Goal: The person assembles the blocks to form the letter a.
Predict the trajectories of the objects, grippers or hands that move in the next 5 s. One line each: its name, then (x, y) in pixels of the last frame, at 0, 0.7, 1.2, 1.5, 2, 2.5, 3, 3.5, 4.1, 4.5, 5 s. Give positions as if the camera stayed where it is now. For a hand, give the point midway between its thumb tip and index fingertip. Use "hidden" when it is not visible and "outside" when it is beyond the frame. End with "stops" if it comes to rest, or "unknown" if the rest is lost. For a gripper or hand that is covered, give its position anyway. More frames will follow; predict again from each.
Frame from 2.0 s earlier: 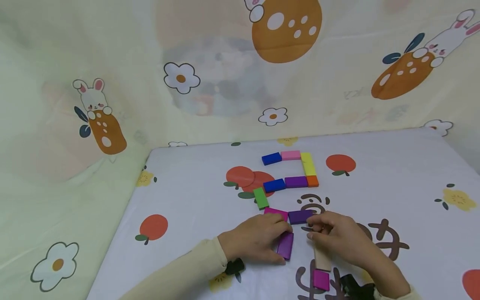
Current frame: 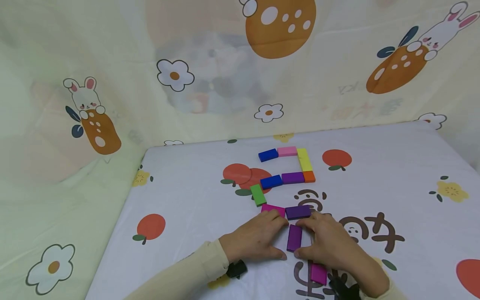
purple rectangular block: (295, 238) (301, 236) (305, 234) (315, 232) (327, 221) (324, 208) (320, 196) (318, 197) (316, 194) stops
right hand: (299, 238) (304, 232) (315, 234) (326, 233) (338, 226) (331, 209) (326, 197) (323, 195) (321, 193) (323, 192) (330, 236)

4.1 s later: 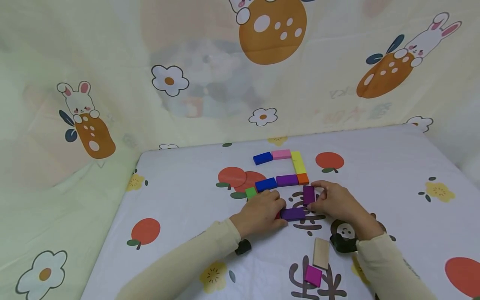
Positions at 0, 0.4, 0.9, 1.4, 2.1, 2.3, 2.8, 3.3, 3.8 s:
plain wooden block: (321, 253) (321, 253) (322, 253) (326, 253) (352, 232) (353, 227) (350, 221) (338, 213) (335, 210)
magenta square block: (313, 276) (313, 276) (313, 276) (313, 275) (312, 260) (319, 246) (318, 216) (314, 214) (313, 213)
left hand: (291, 215) (291, 216) (294, 216) (315, 273) (315, 257) (323, 242) (322, 216) (319, 215) (317, 214)
right hand: (314, 195) (316, 194) (323, 237) (332, 252) (359, 233) (359, 227) (356, 219) (345, 211) (342, 207)

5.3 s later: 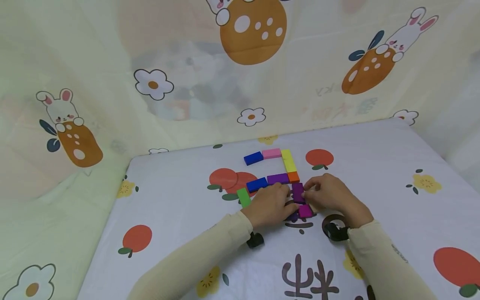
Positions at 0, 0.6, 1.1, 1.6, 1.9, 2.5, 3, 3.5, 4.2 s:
left hand: (300, 203) (301, 198) (300, 198) (300, 198) (301, 198) (302, 199) (300, 196) (300, 195) (307, 211)
right hand: (309, 192) (309, 191) (309, 191) (309, 190) (308, 188) (308, 189) (308, 188) (309, 190) (324, 205)

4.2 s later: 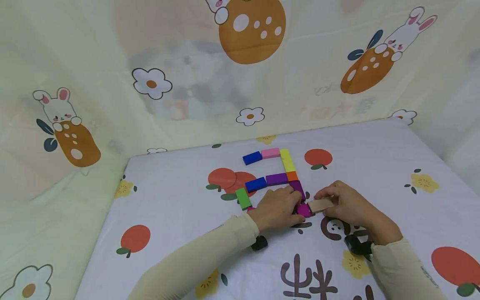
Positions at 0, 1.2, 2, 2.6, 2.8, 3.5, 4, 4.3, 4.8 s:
magenta rectangular block: (251, 210) (251, 210) hidden hidden hidden (259, 214) (259, 211) (262, 211) (264, 211)
green rectangular block: (243, 198) (243, 198) (243, 198) (243, 198) (243, 198) hidden hidden hidden (240, 189)
left hand: (306, 211) (306, 207) (290, 212) (290, 211) (291, 211) (265, 213) (266, 210) (276, 211) (281, 212)

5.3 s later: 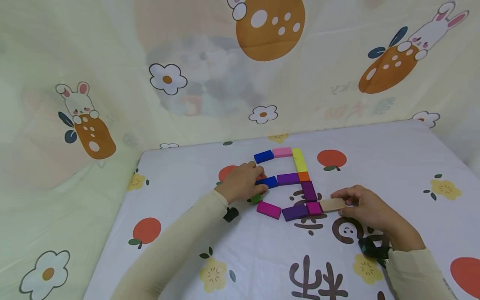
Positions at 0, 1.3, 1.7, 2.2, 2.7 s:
left hand: (273, 183) (271, 185) (271, 185) (278, 188) (295, 213)

